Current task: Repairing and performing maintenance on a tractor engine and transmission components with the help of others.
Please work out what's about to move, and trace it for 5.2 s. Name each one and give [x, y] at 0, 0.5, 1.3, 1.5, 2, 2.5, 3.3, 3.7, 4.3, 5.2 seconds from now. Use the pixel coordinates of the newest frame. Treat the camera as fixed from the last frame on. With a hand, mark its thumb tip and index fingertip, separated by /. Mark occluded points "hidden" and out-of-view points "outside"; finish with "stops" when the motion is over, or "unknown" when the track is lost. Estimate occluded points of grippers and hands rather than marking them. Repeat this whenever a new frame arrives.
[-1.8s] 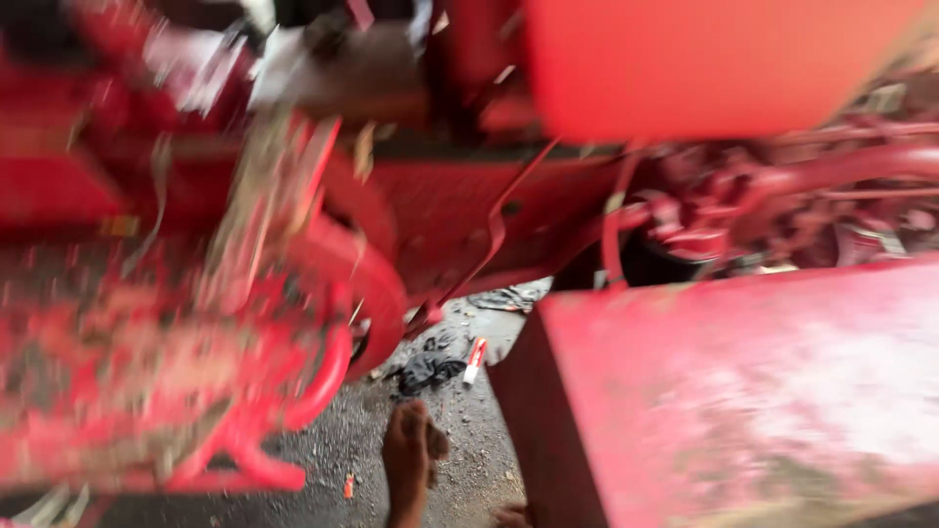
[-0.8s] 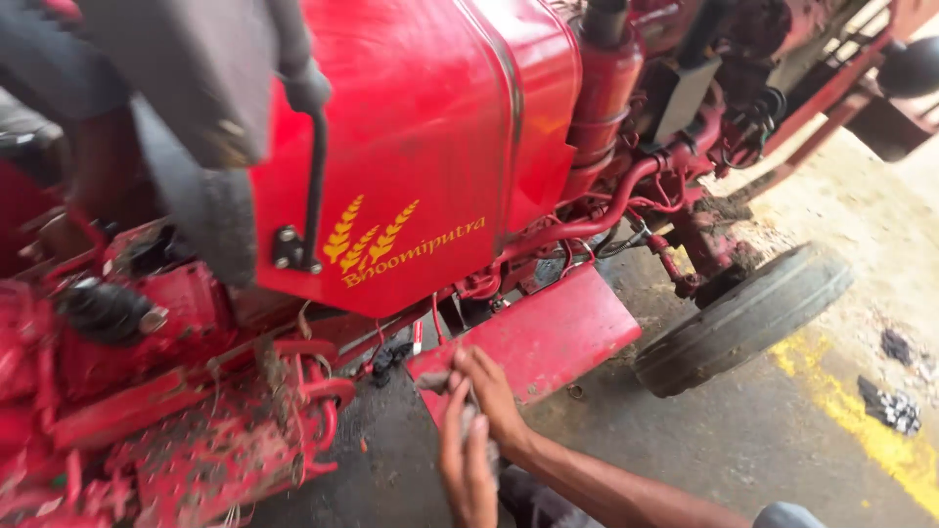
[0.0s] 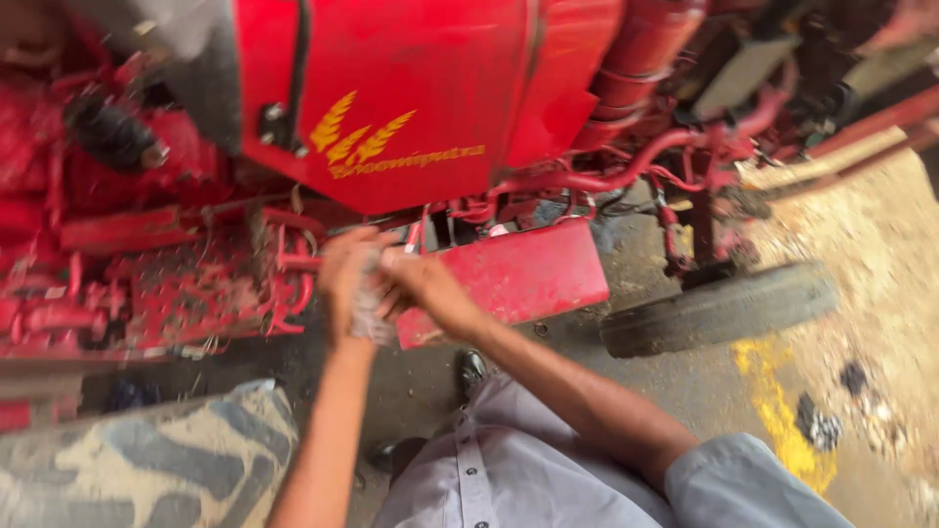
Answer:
grey cloth rag: [373, 301] [284, 317] [294, 319] [276, 238] [275, 297] [218, 250] [355, 279] [219, 247] hidden hidden
left hand: [358, 249]/[361, 233] [248, 300]/[231, 283] [247, 294]/[260, 285] [246, 276]/[274, 249] [324, 275]/[312, 263] [217, 266]/[204, 250] [331, 281]/[327, 250] [209, 252]/[213, 236] [210, 213]/[227, 221] [144, 202]/[131, 191]
right hand: [390, 273]/[368, 280] [343, 273]/[297, 312] [292, 317]/[280, 279] [270, 249]/[261, 209] [238, 306]/[227, 309] [231, 254]/[222, 258] [357, 246]/[355, 234] [256, 236]/[245, 212] [167, 127]/[174, 123] [66, 29]/[83, 23]

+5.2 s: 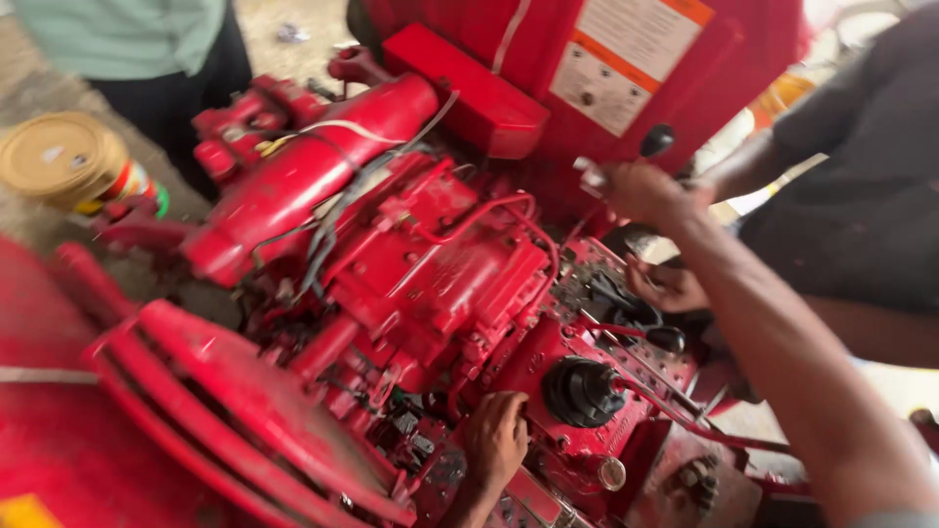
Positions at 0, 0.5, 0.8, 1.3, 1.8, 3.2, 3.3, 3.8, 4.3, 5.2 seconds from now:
grey cloth rag: hidden [499, 320] [445, 305] [434, 290] [432, 274] [441, 284] [446, 285] [448, 294] [449, 283] [437, 279]
steel open-ended wrench: [591, 176] [487, 267] [458, 231] [459, 191] [442, 202] [485, 158] [470, 172] [484, 199] [452, 193] [454, 162]
left hand: [517, 412]/[519, 395] [450, 296]/[443, 271] [388, 272]/[412, 270] [414, 276]/[399, 258] [420, 245]/[413, 241] [421, 248]/[407, 240] [423, 249]/[409, 240] [420, 254]/[409, 246] [417, 256]/[407, 238] [405, 248]/[394, 245]
right hand: [591, 221]/[600, 219] [483, 279]/[474, 271] [459, 259]/[466, 262] [454, 157]/[458, 166] [428, 195]/[437, 197] [500, 120]/[491, 136] [475, 143]/[469, 157] [502, 150]/[491, 173] [447, 178]/[453, 180] [434, 162]/[439, 161]

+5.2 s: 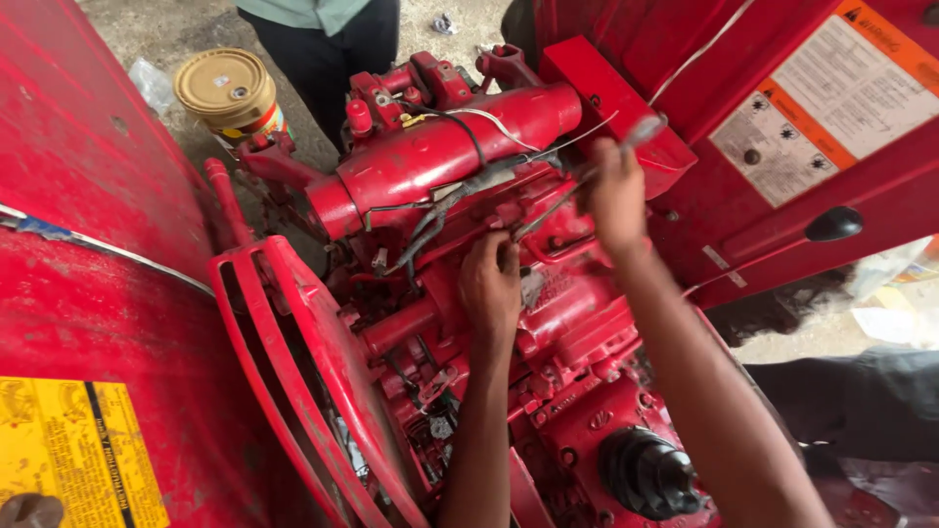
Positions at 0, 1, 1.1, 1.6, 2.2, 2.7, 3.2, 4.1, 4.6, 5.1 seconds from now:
steel open-ended wrench: [584, 180] [579, 187] [603, 176] [487, 213] [574, 179] [545, 183] [592, 209] [605, 179] [451, 220] [600, 195]
left hand: [510, 246]/[500, 240] [512, 245]/[501, 237] [517, 244]/[502, 230] [498, 243]/[489, 237] [502, 246]/[490, 239] [509, 242]/[499, 236] [510, 240]/[498, 229] [507, 243]/[494, 226] [493, 243]/[476, 232] [506, 234]/[493, 222]
right hand: [566, 175]/[569, 175] [594, 154]/[584, 162] [616, 147]/[602, 162] [467, 226]/[480, 214] [576, 159]/[570, 166] [548, 171]/[547, 173] [606, 174]/[588, 182] [617, 156]/[603, 170] [449, 228]/[465, 220] [611, 166]/[595, 173]

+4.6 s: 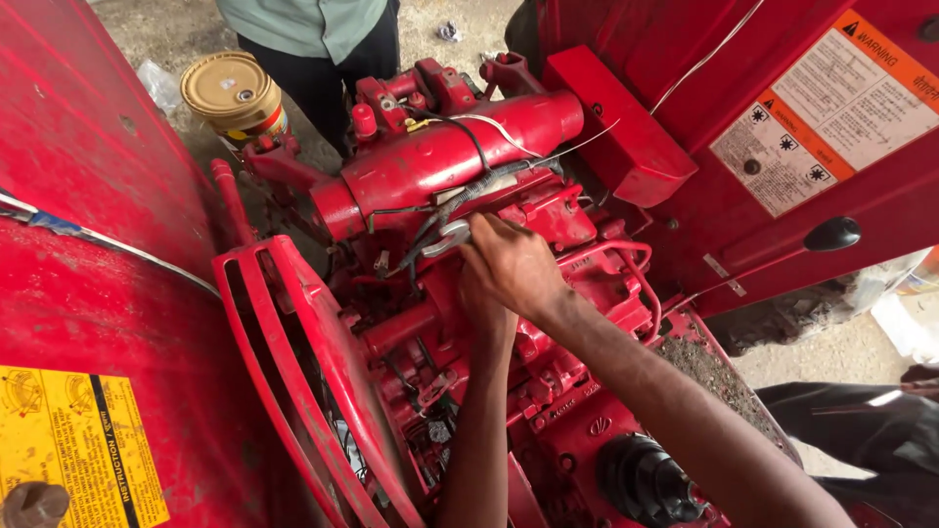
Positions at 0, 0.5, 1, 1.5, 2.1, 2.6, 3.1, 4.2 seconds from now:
steel open-ended wrench: [469, 235] [612, 209] [476, 233] [635, 182] [586, 210] [533, 195] [588, 187] [545, 209]
left hand: [507, 256]/[490, 246] [521, 248]/[509, 237] [502, 253]/[495, 246] [517, 249]/[504, 233] [515, 249]/[508, 241] [515, 250]/[507, 242] [512, 250]/[505, 242] [511, 252]/[507, 251]
right hand: [467, 243]/[484, 235] [622, 181]/[607, 188] [479, 238]/[485, 221] [660, 158]/[639, 175] [604, 178]/[597, 191] [525, 196]/[532, 196] [601, 147]/[589, 162] [528, 210]/[529, 201]

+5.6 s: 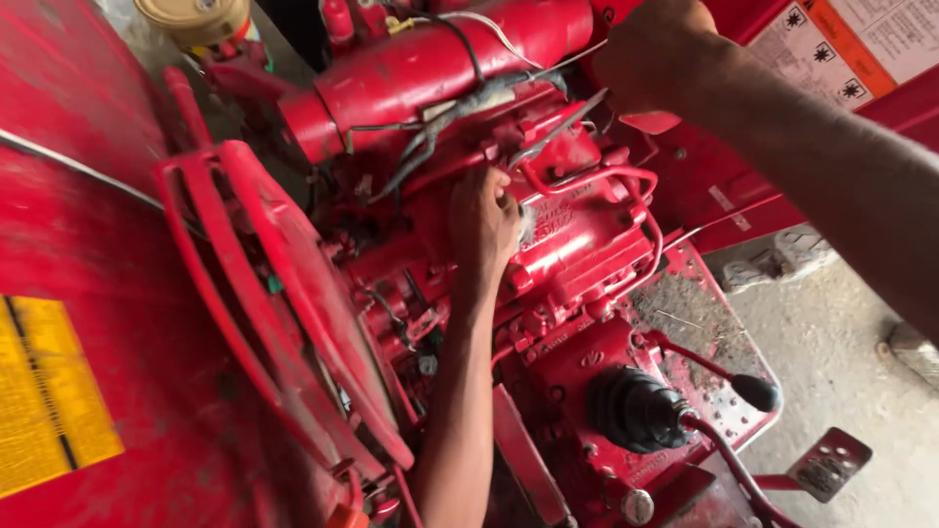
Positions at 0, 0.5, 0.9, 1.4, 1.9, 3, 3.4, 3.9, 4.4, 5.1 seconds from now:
grey cloth rag: [525, 224] [535, 229] [529, 229] [532, 224] [530, 224] [561, 283] [558, 293] [567, 295] [571, 285] [550, 219]
steel open-ended wrench: [590, 106] [617, 121] [660, 129] [589, 124] [580, 118] [591, 117] [588, 127] [615, 116] [628, 112] [683, 169]
left hand: [503, 197]/[500, 188] [514, 196]/[512, 180] [510, 193]/[506, 168] [513, 189]/[509, 165] [513, 189]/[508, 159] [587, 225]/[574, 252] [586, 231]/[564, 265] [586, 234]/[569, 263] [582, 213]/[571, 244] [544, 154]/[543, 197]
right hand: [626, 105]/[635, 95] [666, 112]/[669, 108] [703, 149]/[688, 126] [621, 134]/[621, 126] [609, 118]/[609, 112] [632, 115]/[628, 94] [620, 128]/[621, 103] [640, 98]/[641, 90] [696, 107]/[685, 90] [694, 194]/[701, 182]

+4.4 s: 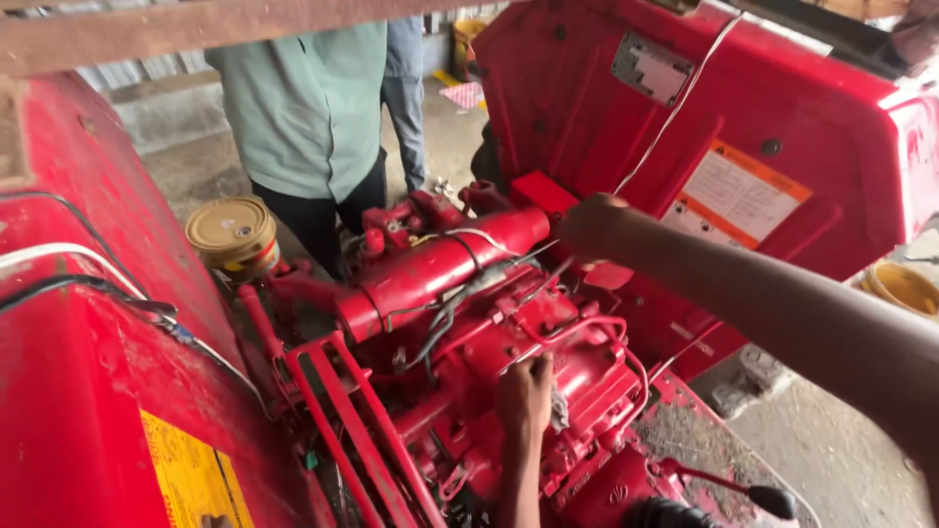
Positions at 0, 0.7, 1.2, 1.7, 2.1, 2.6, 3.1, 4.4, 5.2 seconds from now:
grey cloth rag: [558, 409] [527, 359] [565, 346] [611, 319] [631, 334] [655, 352] [668, 359] [674, 360] [678, 359]
steel open-ended wrench: [560, 271] [618, 295] [613, 327] hidden hidden hidden [668, 357] [668, 362] [642, 352]
left hand: [549, 349]/[548, 375] [510, 313]/[517, 343] [550, 308]/[543, 335] [605, 300]/[590, 274] outside [652, 331]/[628, 314] [652, 327]/[636, 314] [656, 331]/[641, 316] [661, 330]/[647, 320]
right hand: [603, 261]/[593, 251] [633, 312]/[634, 302] [615, 340]/[610, 337] [601, 320]/[600, 319] [555, 346]/[564, 351] [670, 355]/[687, 387] [670, 352]/[687, 386] [685, 379]/[685, 387] [657, 382]/[652, 370]

